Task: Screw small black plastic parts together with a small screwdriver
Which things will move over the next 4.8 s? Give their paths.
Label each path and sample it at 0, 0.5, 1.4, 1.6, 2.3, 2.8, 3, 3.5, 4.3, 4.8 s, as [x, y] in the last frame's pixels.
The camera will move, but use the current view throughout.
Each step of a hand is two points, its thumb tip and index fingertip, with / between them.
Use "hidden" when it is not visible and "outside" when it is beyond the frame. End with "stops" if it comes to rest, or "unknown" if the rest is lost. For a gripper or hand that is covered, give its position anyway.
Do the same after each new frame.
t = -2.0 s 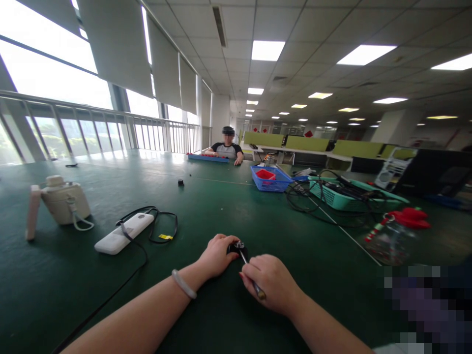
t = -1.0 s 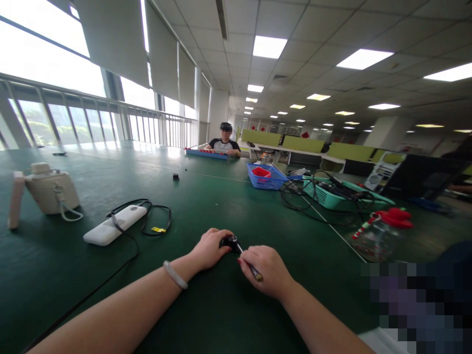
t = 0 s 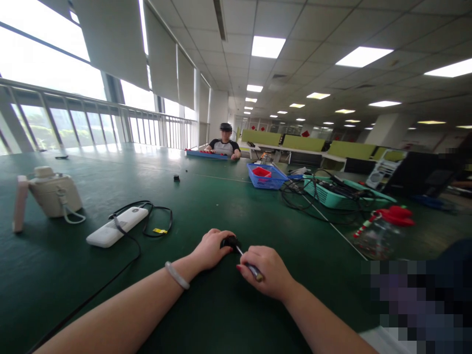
small silver screwdriver: [249, 264] [244, 268] [240, 274] [242, 273] [243, 269] [244, 268] [243, 268] [248, 261] [253, 253] [259, 243]
right hand: [239, 266]/[243, 269] [236, 269]/[239, 271] [232, 274]/[236, 278] [234, 272]/[236, 276] [235, 268]/[236, 274] [236, 267]/[236, 271] [236, 267]/[236, 271] [241, 258]/[241, 265] [247, 247]/[245, 255] [260, 231]/[256, 243]

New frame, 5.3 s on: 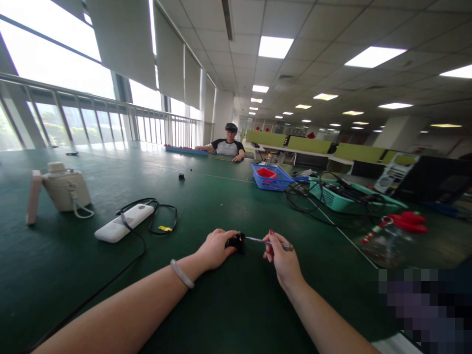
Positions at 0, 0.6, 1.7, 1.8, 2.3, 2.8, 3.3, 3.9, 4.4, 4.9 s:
small silver screwdriver: [268, 243] [271, 242] [265, 252] [265, 252] [262, 252] [257, 257] [249, 262] [261, 252] [260, 251] [279, 239]
small black plastic insert: [241, 237] [242, 237] [259, 247] stops
left hand: [235, 249]/[239, 232] [235, 248]/[241, 231] [237, 254]/[240, 239] [238, 254]/[241, 238] [240, 256]/[245, 242] [240, 259]/[245, 241] [240, 258]/[246, 242] [240, 258]/[245, 241] [241, 253]/[248, 241] [232, 240]/[242, 229]
right hand: [270, 230]/[264, 243] [272, 229]/[265, 241] [262, 243]/[258, 255] [262, 243]/[259, 256] [255, 243]/[255, 258] [252, 250]/[251, 261] [250, 261]/[247, 262] [260, 250]/[258, 254] [255, 246]/[257, 251] [288, 230]/[281, 241]

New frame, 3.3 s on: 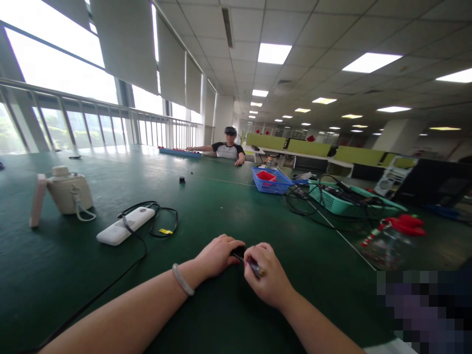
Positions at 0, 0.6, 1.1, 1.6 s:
small silver screwdriver: [249, 265] [260, 255] [259, 254] [278, 242]
left hand: [240, 261]/[246, 245] [240, 261]/[245, 244] [241, 255]/[247, 244] [231, 243]/[241, 232]
right hand: [250, 264]/[247, 265] [259, 253]/[257, 257] [255, 249]/[257, 254] [286, 233]/[280, 244]

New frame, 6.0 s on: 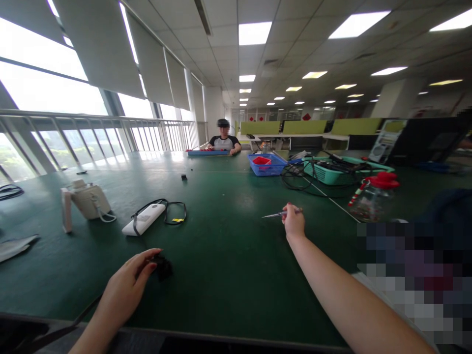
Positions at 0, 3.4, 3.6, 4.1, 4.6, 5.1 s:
black plastic housing: [161, 267] [169, 272] [169, 272] [168, 275] [230, 303] [245, 223]
left hand: [155, 261]/[158, 250] [166, 273]/[178, 259] [167, 275]/[179, 260] [165, 281]/[179, 258] [227, 309]/[241, 293] [248, 228]/[249, 222]

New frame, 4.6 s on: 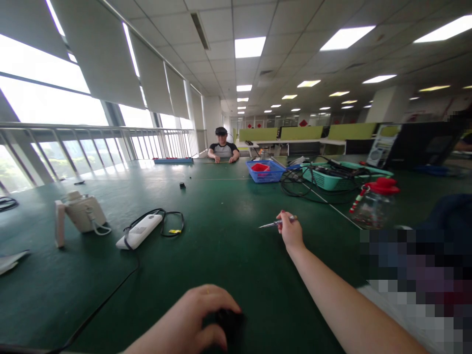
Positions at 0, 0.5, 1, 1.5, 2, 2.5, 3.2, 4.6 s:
small silver screwdriver: [279, 222] [272, 224] [258, 229] [249, 245] [248, 250] [247, 251] [247, 252] [247, 257]
black plastic housing: [227, 325] [243, 233] [237, 232] stops
left hand: [224, 333]/[239, 313] [247, 238]/[248, 232] [237, 236]/[240, 226] [237, 237]/[242, 224] [238, 236]/[244, 230] [239, 237]/[244, 230] [240, 237]/[244, 230] [238, 237]/[243, 225]
right hand: [280, 209]/[277, 220] [273, 210]/[270, 222] [253, 223]/[253, 232] [241, 244]/[243, 248] [240, 247]/[243, 251] [239, 248]/[244, 252] [238, 249]/[243, 251] [238, 261]/[244, 260]

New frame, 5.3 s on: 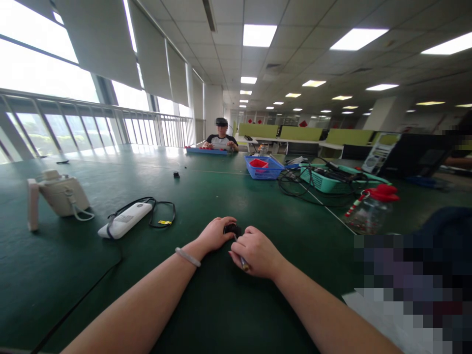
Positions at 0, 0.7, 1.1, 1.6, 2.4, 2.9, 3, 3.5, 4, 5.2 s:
small silver screwdriver: [240, 256] [238, 258] [240, 250] [243, 245] [248, 235] [258, 224] [260, 221] [258, 223] [257, 226] [244, 234]
right hand: [232, 253]/[237, 255] [230, 259]/[234, 258] [233, 249]/[237, 251] [235, 245]/[238, 248] [241, 234]/[242, 238] [251, 219]/[251, 227] [254, 217]/[254, 223] [257, 218]/[253, 222] [257, 224]/[252, 228] [243, 233]/[242, 234]

